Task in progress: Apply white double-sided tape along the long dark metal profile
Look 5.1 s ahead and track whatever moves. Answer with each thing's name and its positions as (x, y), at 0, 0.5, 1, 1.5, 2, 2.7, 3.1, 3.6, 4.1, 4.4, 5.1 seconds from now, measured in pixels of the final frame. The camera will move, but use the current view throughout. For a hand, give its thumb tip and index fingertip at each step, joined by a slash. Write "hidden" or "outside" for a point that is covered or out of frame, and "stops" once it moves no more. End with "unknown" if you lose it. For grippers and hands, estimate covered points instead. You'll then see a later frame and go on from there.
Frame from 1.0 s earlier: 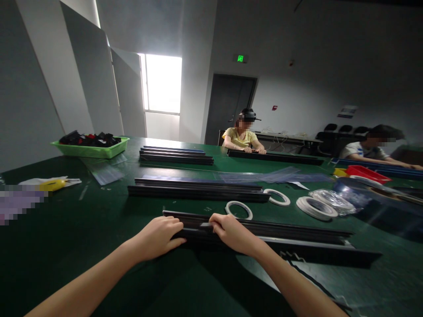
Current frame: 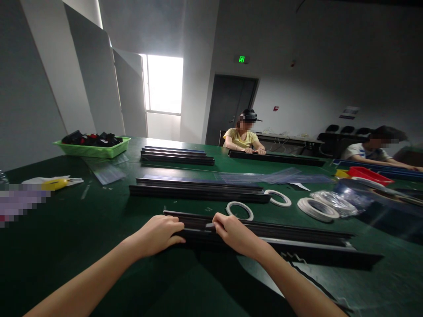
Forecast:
long dark metal profile: (266, 242) (256, 238) (256, 239) (257, 238) (256, 239) (245, 238) (245, 238) (245, 238) (234, 237) stops
left hand: (185, 238)/(180, 236) (172, 234)/(166, 233) (180, 237)/(177, 233) (181, 238)/(178, 234) (181, 237)/(177, 234) (175, 237)/(167, 234) (183, 240)/(178, 235) (182, 238)/(178, 234) (172, 238)/(167, 235) (174, 238)/(169, 236) (186, 240)/(187, 233)

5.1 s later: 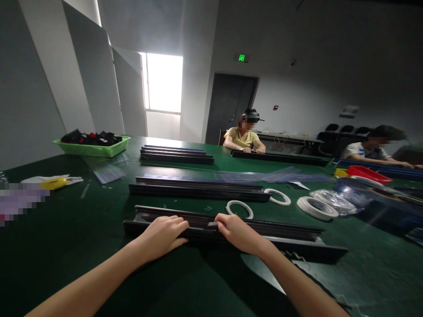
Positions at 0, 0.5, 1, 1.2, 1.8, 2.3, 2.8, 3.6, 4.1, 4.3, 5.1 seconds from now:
long dark metal profile: (235, 235) (222, 234) (220, 234) (220, 234) (220, 234) (220, 234) (220, 235) (209, 232) (209, 232) (202, 231) (200, 231)
left hand: (187, 238)/(187, 231) (180, 236)/(176, 232) (177, 237)/(172, 235) (177, 237)/(173, 235) (183, 238)/(179, 232) (187, 239)/(184, 233) (187, 239)/(184, 233) (183, 238)/(183, 229) (184, 236)/(183, 231) (179, 236)/(178, 230) (182, 238)/(182, 233)

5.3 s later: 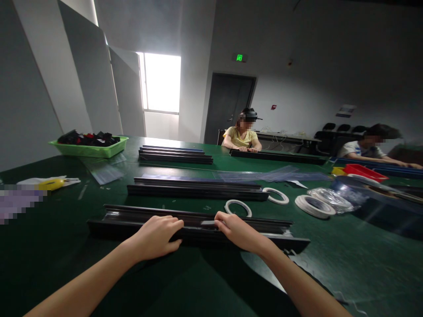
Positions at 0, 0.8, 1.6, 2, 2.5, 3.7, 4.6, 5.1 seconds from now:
long dark metal profile: (198, 231) (198, 230) (198, 230) (198, 230) (187, 228) (180, 228) stops
left hand: (181, 238)/(181, 232) (180, 238)/(180, 233) (182, 237)/(181, 231) (182, 236)/(180, 232) (173, 236)/(167, 233) (177, 237)/(171, 235) stops

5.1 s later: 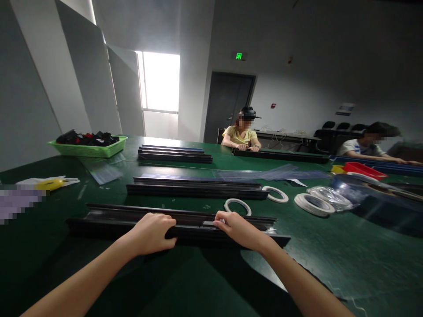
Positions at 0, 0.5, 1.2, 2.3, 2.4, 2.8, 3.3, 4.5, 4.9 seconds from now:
long dark metal profile: (180, 227) (179, 226) (180, 227) (172, 226) (172, 226) (172, 226) (172, 226) (164, 225) (164, 224)
left hand: (176, 237)/(171, 234) (176, 236)/(171, 234) (182, 236)/(180, 231) (174, 236)/(170, 232) (174, 236)/(170, 232) (174, 236)/(170, 232) (181, 237)/(177, 233) (177, 237)/(172, 234) (180, 237)/(176, 233)

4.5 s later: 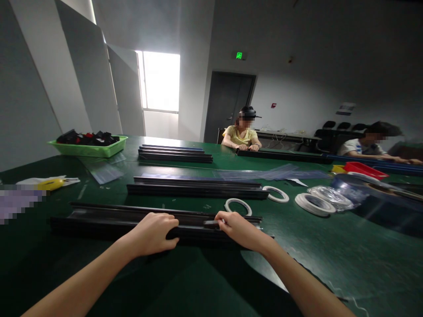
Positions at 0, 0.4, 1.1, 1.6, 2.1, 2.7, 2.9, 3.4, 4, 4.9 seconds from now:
long dark metal profile: (165, 225) (165, 224) (164, 225) (155, 225) (155, 225) (156, 225) (155, 225) (148, 224) (149, 224) (139, 225)
left hand: (177, 237)/(173, 234) (180, 237)/(177, 233) (180, 235)/(174, 233) (174, 235)/(166, 233) (184, 236)/(176, 232) (183, 234)/(176, 232) (183, 233)/(176, 233) (177, 231)/(169, 230) (183, 235)/(180, 230) (181, 234)/(180, 230)

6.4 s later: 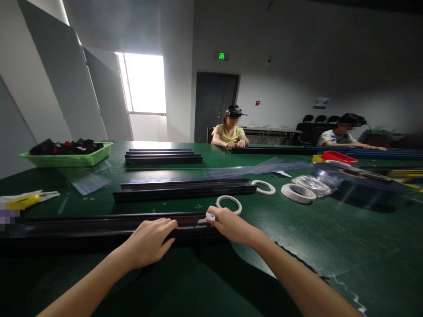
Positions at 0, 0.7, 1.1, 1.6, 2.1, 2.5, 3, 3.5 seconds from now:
white tape backing strip: (209, 217) (209, 218) (209, 218) (208, 217) (210, 220) (210, 222) (199, 222) (194, 223)
right hand: (210, 218)/(210, 222) (209, 218)/(211, 223) (212, 221)/(210, 224) (206, 219)/(210, 223) (203, 221)/(210, 224) (201, 227)/(208, 225) (201, 233)/(208, 225) (202, 223)/(203, 226)

